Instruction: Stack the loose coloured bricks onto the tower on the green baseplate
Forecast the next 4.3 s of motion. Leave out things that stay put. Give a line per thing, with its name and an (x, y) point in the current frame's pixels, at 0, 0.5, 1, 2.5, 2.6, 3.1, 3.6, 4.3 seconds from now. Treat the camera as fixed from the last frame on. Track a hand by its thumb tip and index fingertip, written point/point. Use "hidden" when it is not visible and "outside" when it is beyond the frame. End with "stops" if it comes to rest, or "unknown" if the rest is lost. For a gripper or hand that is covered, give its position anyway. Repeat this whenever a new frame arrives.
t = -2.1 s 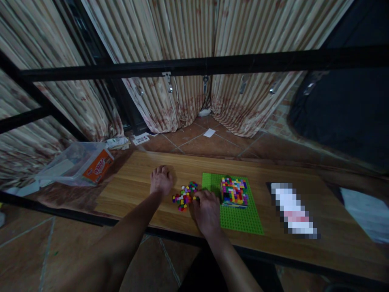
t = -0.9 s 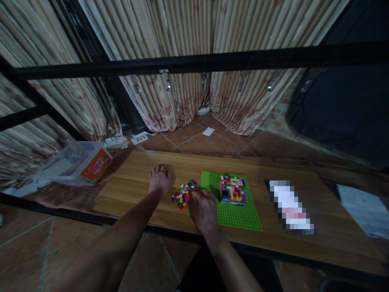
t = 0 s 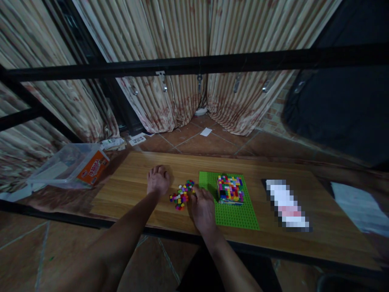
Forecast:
small green brick: hidden hidden (191, 191) (244, 190) (242, 189) (245, 186) stops
right hand: (194, 195)/(191, 189) (193, 195)/(188, 191) (192, 195)/(188, 190) (247, 190)/(244, 185) (245, 189)/(243, 184) (246, 186)/(244, 184) stops

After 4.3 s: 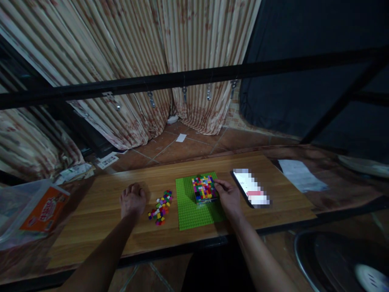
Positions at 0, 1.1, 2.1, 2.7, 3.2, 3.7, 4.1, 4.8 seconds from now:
small orange-red brick: hidden (163, 221) (202, 211) (223, 200) (211, 186) stops
right hand: (215, 183)/(214, 182) (162, 224)/(163, 223) (203, 213)/(199, 208) (223, 201)/(221, 198) (213, 188)/(210, 187) stops

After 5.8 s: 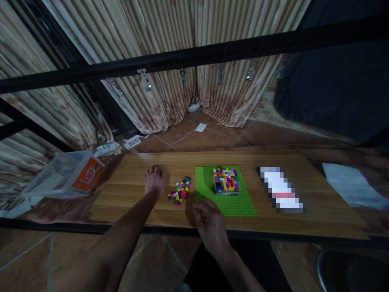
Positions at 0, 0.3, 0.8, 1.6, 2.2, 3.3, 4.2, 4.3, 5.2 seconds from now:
small pink brick: hidden hidden hidden (190, 203) (197, 202) (194, 206) (195, 206) (198, 208) (238, 180)
right hand: (197, 209)/(190, 208) (182, 207)/(178, 209) (181, 203)/(180, 207) (194, 205)/(186, 208) (199, 205)/(192, 205) (197, 208)/(190, 206) (197, 208)/(190, 205) (198, 208)/(192, 206) (240, 181)/(236, 180)

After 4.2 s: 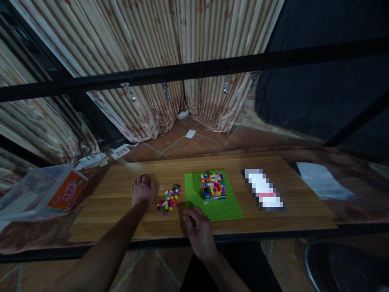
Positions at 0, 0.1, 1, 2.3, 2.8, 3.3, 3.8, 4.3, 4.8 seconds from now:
small pink brick: (185, 215) (187, 216) (224, 185) (223, 186) (222, 185) (224, 184) (224, 183) hidden hidden
right hand: (187, 216)/(180, 214) (187, 216)/(181, 215) (226, 185)/(223, 185) (226, 185)/(222, 184) (223, 184)/(222, 184) (224, 183)/(224, 182) (222, 183)/(224, 181) (218, 188)/(217, 186) (179, 199)/(174, 198)

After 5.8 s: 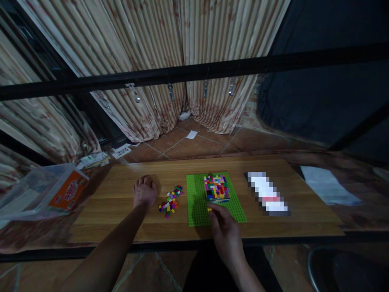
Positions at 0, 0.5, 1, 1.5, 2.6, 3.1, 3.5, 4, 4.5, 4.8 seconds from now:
small yellow brick: (209, 210) (229, 189) (227, 188) (226, 188) (230, 187) (226, 184) (226, 184) hidden hidden hidden
right hand: (212, 212)/(208, 207) (231, 189)/(230, 188) (227, 188)/(228, 187) (226, 187)/(227, 187) (233, 185)/(228, 185) (226, 182)/(223, 183) (225, 181)/(224, 182) (231, 183)/(228, 187) (185, 218)/(181, 216) (176, 212)/(173, 213)

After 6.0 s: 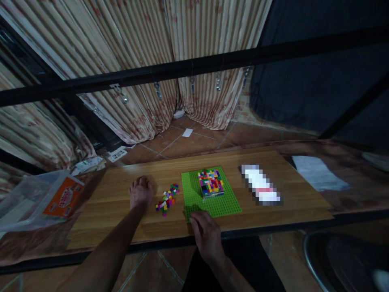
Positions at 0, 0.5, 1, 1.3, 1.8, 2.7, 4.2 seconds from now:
small yellow brick: (191, 216) (192, 215) (192, 215) (192, 215) (193, 216) (230, 191) (224, 191)
right hand: (194, 220)/(188, 217) (194, 220)/(188, 217) (195, 220)/(187, 217) (196, 221)/(188, 217) (196, 220)/(189, 216) (232, 193)/(229, 191) (228, 195)/(222, 189)

